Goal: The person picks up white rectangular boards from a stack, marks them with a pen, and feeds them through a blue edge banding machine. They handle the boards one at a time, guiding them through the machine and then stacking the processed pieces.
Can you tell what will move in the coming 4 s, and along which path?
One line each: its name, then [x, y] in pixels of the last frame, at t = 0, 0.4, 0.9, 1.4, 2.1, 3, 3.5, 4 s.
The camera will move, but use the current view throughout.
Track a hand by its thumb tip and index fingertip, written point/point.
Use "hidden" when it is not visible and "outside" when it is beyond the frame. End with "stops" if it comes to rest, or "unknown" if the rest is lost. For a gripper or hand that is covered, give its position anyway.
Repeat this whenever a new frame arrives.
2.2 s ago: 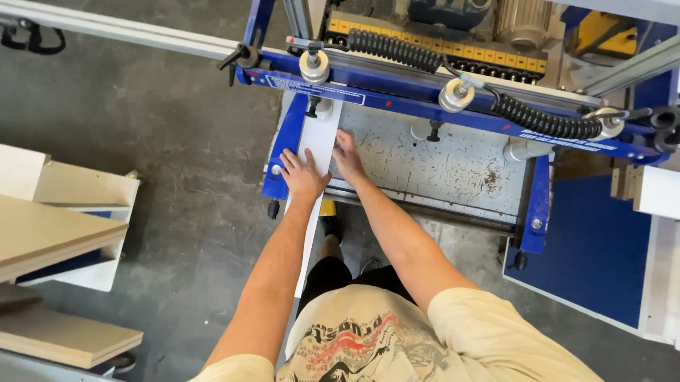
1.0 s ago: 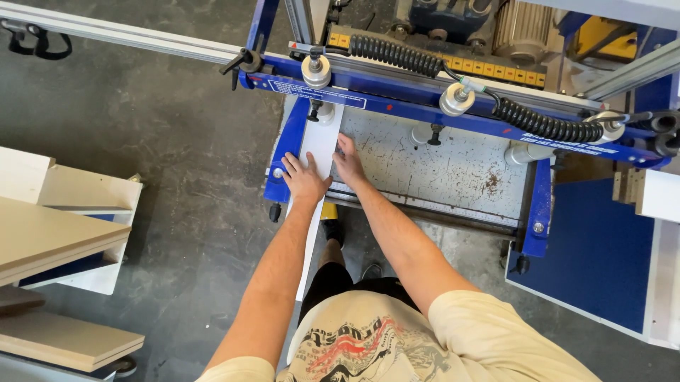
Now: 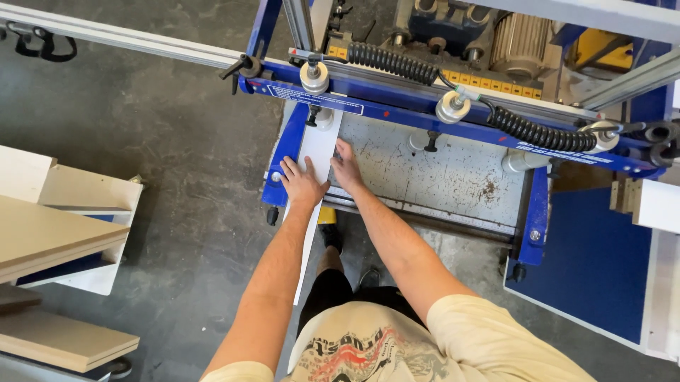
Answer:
long white rectangular board: [316, 183] [315, 183] [312, 187] [306, 209] [310, 304] [503, 337] [492, 334] [502, 312]
left hand: [330, 182]/[306, 160] [330, 183]/[306, 159] [313, 185]/[290, 169] [288, 241]/[282, 254] [290, 303]/[261, 289] [492, 267]/[482, 270] [495, 286]/[490, 286] [486, 272]/[480, 272]
right hand: [331, 159]/[339, 139] [331, 159]/[339, 139] [329, 158]/[338, 141] [324, 177]/[337, 158] [358, 309]/[376, 282] outside outside unknown

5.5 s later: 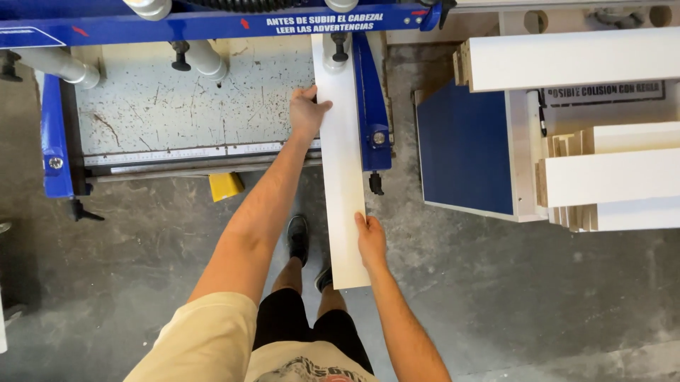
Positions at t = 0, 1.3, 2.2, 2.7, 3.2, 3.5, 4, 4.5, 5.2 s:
long white rectangular board: [343, 164] [340, 151] [342, 143] [341, 142] [342, 142] [342, 142] [341, 142] [341, 142] [344, 150]
left hand: [332, 103]/[313, 92] [322, 92]/[312, 79] [326, 92]/[318, 82] stops
right hand: [357, 215]/[357, 222] [317, 148]/[335, 121] [321, 145]/[337, 117] [319, 143]/[335, 115] [319, 144]/[335, 116] [319, 144]/[335, 116] [319, 143]/[334, 115] [318, 143]/[334, 114] [352, 200]/[373, 200]

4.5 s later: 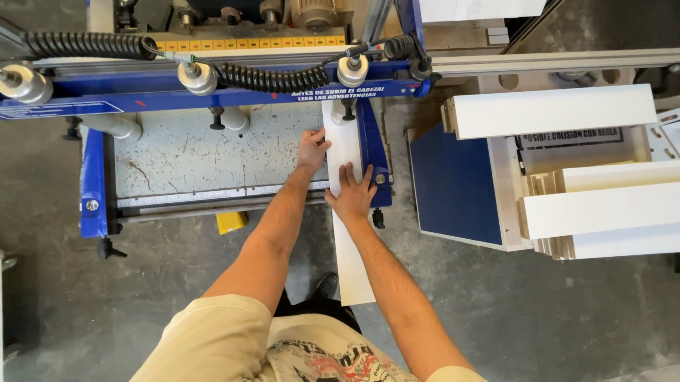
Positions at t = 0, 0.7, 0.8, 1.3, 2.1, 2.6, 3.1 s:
long white rectangular board: [347, 187] [350, 194] [350, 195] [352, 237] outside outside [549, 377]
left hand: [329, 141]/[322, 128] [332, 140]/[325, 129] [334, 140]/[326, 129] [326, 225]/[318, 208] [362, 368]/[346, 351] [370, 333]/[351, 328] [434, 314]/[413, 305]
right hand: [329, 190]/[343, 166] [358, 239]/[377, 239] [361, 246]/[372, 253] [375, 292]/[382, 298] outside outside outside

